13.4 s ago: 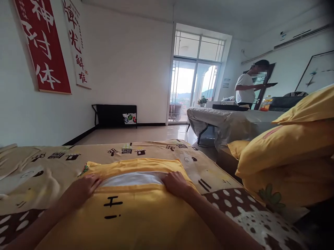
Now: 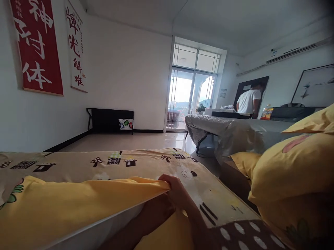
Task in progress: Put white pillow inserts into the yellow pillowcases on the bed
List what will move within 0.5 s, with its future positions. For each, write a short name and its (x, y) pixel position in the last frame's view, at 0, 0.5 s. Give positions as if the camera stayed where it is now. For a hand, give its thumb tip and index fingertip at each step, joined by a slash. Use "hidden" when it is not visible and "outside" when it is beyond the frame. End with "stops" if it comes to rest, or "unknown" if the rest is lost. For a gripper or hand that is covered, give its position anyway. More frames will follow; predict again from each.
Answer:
left hand: (174, 207)/(180, 204) (172, 196)/(176, 186)

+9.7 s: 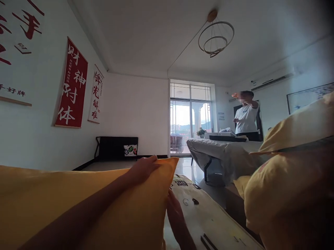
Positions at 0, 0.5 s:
yellow pillowcase: (89, 208) (98, 215)
right hand: (165, 196)/(158, 195) (165, 192)/(165, 203)

